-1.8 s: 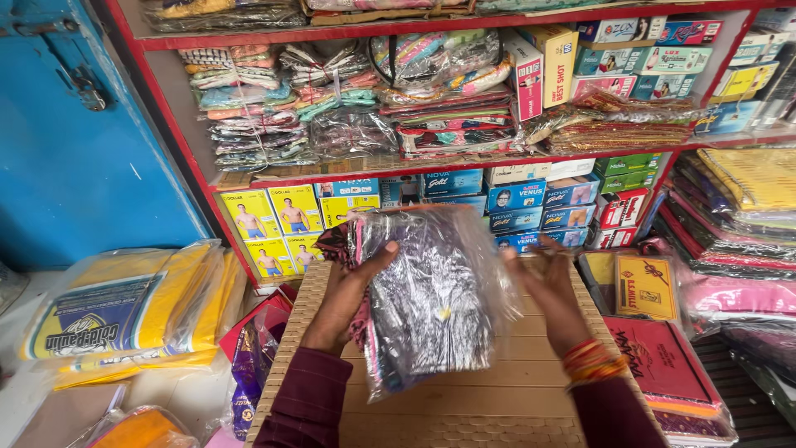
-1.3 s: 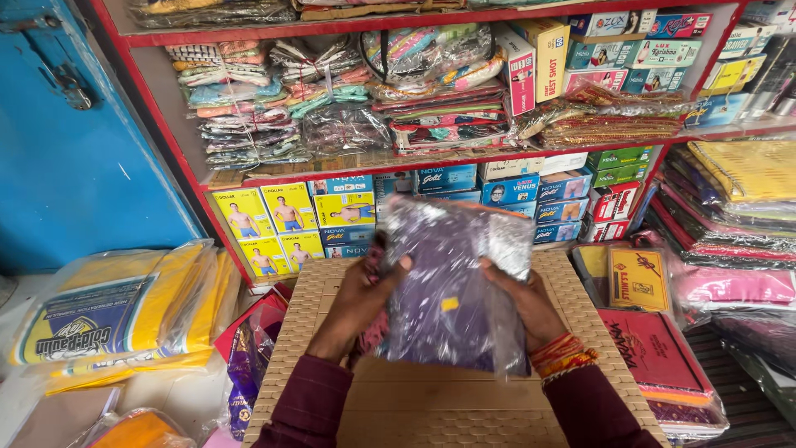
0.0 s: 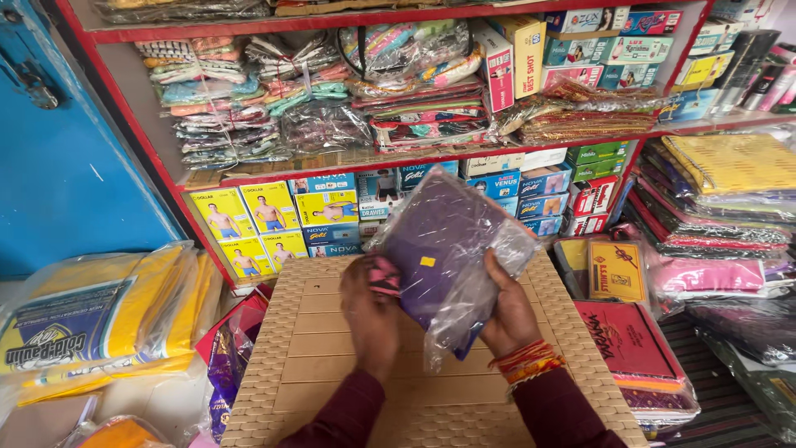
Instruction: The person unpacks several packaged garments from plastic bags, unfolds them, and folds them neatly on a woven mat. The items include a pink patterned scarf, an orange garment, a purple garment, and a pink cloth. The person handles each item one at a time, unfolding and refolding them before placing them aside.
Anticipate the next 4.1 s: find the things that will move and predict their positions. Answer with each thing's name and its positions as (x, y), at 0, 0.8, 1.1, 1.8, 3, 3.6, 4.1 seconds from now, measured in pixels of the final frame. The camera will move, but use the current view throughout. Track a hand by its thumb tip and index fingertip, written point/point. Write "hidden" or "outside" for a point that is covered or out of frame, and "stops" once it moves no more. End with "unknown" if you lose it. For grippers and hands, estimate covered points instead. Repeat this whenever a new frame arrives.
plastic-wrapped packet of purple and orange fabric: (450, 261) (603, 255) (700, 263) (642, 334) (644, 356) stops
pink and black patterned cloth: (383, 277) (578, 360) (633, 330) (588, 328) (424, 322) (407, 324) (422, 329)
left hand: (387, 288)/(372, 260) (561, 367)/(606, 288) (626, 328)/(648, 275) (591, 287)/(564, 288) (441, 212)/(388, 249) (367, 225)/(343, 248) (407, 248)/(407, 241)
right hand: (494, 251)/(471, 251) (605, 265)/(608, 243) (676, 267)/(670, 247) (746, 311)/(726, 307) (445, 256)/(447, 248) (442, 254)/(429, 246) (433, 245)/(422, 246)

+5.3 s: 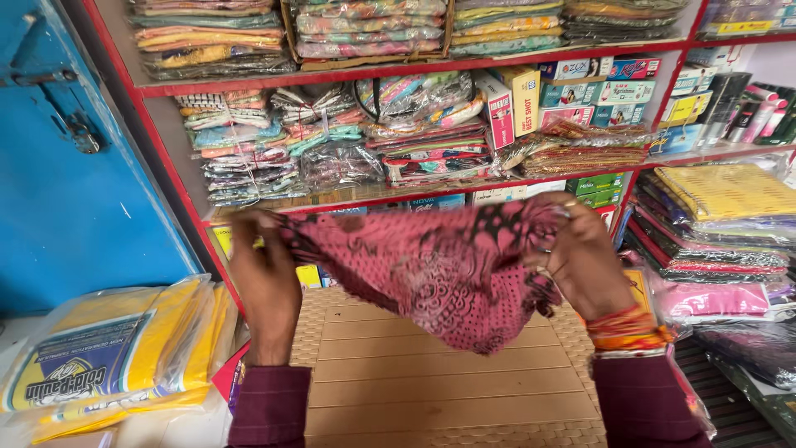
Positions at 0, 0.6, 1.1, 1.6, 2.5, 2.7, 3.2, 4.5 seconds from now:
pink and black patterned cloth: (429, 271) (470, 340) (429, 321) (406, 303) (408, 314) (404, 307) (397, 302) (423, 327)
left hand: (270, 231)/(272, 231) (447, 265)/(442, 250) (346, 223)/(351, 227) (307, 202)/(320, 203) (379, 213)/(379, 210) (323, 206)/(325, 202) (263, 213)/(265, 208) (297, 332)/(295, 342)
right hand: (547, 238)/(538, 206) (457, 252)/(456, 246) (488, 315)/(490, 299) (506, 360)/(493, 331) (419, 367)/(419, 345) (448, 346)/(442, 322) (543, 296)/(543, 300) (543, 388)/(554, 387)

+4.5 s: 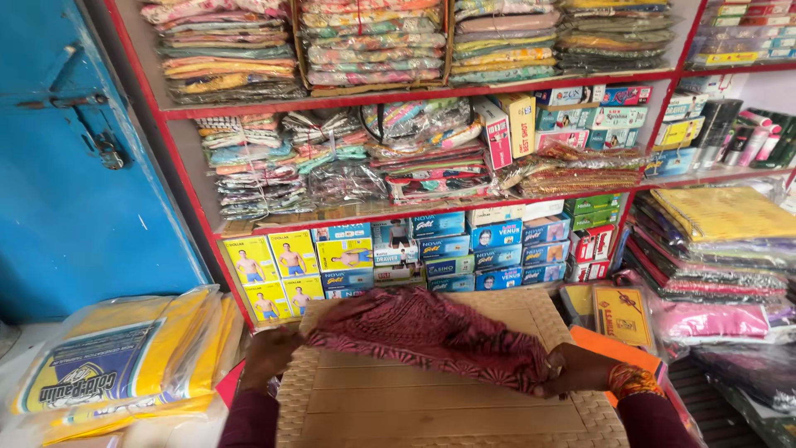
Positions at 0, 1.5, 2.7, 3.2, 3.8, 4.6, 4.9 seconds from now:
pink and black patterned cloth: (425, 333) (432, 325) (450, 345) (435, 343) (440, 343) (432, 320) (429, 294)
left hand: (304, 338)/(301, 347) (343, 254)/(342, 254) (386, 337)/(382, 342) (360, 336)/(350, 333) (359, 377)/(358, 352) (314, 311)/(324, 302) (297, 244)/(303, 236)
right hand: (541, 395)/(552, 394) (506, 275)/(512, 283) (504, 301)/(508, 302) (520, 284)/(527, 289) (496, 297)/(498, 286) (524, 307)/(526, 296) (560, 277)/(557, 264)

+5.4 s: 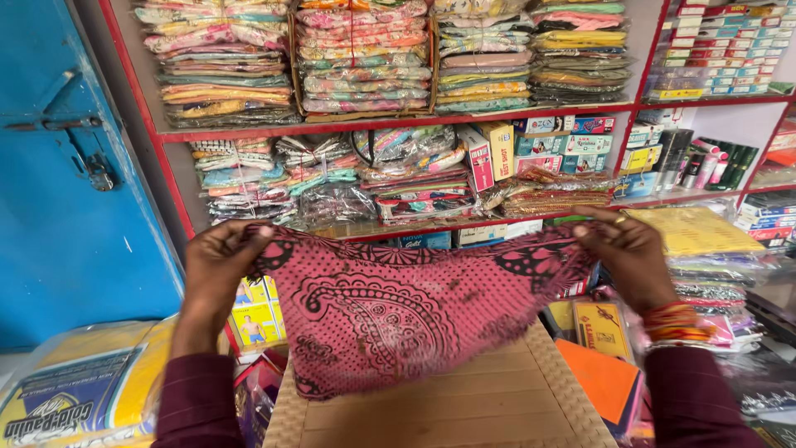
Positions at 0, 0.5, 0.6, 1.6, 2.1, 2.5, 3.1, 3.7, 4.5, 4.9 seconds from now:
pink and black patterned cloth: (404, 305) (423, 355) (415, 355) (445, 364) (443, 360) (433, 343) (398, 353) (413, 316) (407, 339) (405, 318)
left hand: (266, 233)/(267, 228) (301, 278)/(302, 275) (328, 279)/(319, 282) (426, 283)/(425, 275) (423, 291)/(420, 272) (408, 273)/(412, 267) (376, 241)/(378, 236) (329, 246)/(330, 243) (317, 253)/(318, 253) (317, 240)/(319, 239)
right hand: (583, 235)/(578, 215) (533, 271)/(535, 268) (513, 269)/(513, 269) (438, 283)/(428, 281) (446, 257)/(420, 270) (439, 277)/(438, 261) (449, 321)/(449, 317) (466, 251)/(472, 254) (466, 248)/(468, 247) (476, 237)/(479, 237)

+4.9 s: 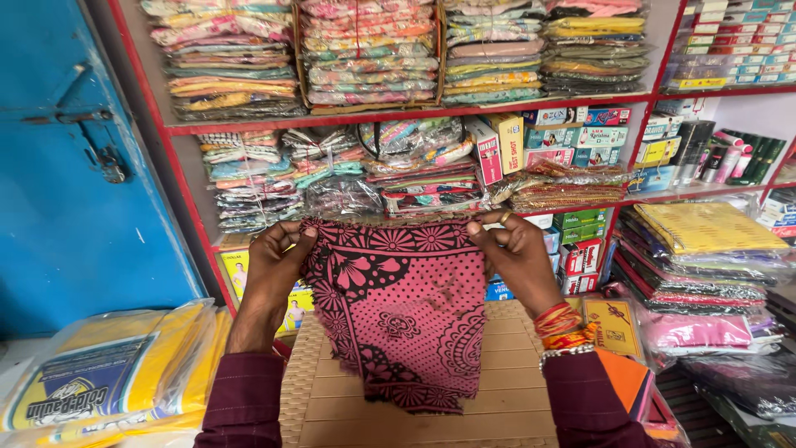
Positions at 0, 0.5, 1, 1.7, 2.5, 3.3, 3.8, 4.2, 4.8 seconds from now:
pink and black patterned cloth: (400, 311) (405, 337) (407, 276) (412, 345) (415, 365) (410, 366) (413, 366) (419, 368) (423, 365)
left hand: (312, 232)/(315, 230) (321, 233)/(320, 230) (312, 227)/(309, 224) (351, 252)/(347, 254) (354, 325)/(352, 321) (350, 381)/(341, 360) (415, 336)/(403, 314) (403, 341)/(384, 321) (381, 332)/(378, 322)
right hand: (473, 230)/(476, 230) (480, 221)/(483, 223) (493, 211)/(494, 210) (480, 253)/(479, 255) (461, 328)/(457, 315) (463, 392)/(458, 362) (422, 341)/(421, 323) (437, 348)/(445, 324) (457, 328)/(459, 321)

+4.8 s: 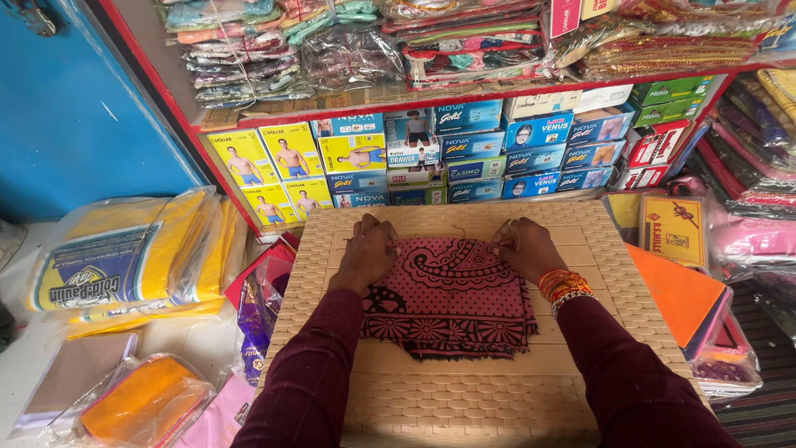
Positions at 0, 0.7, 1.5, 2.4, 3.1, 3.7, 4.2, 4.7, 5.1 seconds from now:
pink and black patterned cloth: (448, 296) (440, 315) (440, 315) (432, 314) (436, 299) (461, 271) (456, 265) (440, 253) (444, 263)
left hand: (395, 254)/(391, 241) (380, 311)/(374, 303) (425, 270)/(421, 259) (394, 309)/(370, 280) (374, 268)/(363, 268) (472, 278)/(464, 258) (407, 235)/(387, 217) (438, 248)/(426, 228) (436, 267)/(426, 231)
right hand: (495, 251)/(499, 243) (515, 299)/(512, 295) (462, 284)/(450, 277) (472, 306)/(479, 283) (490, 277)/(486, 284) (470, 252)/(452, 261) (486, 249)/(469, 245) (474, 246)/(465, 239) (472, 254)/(458, 246)

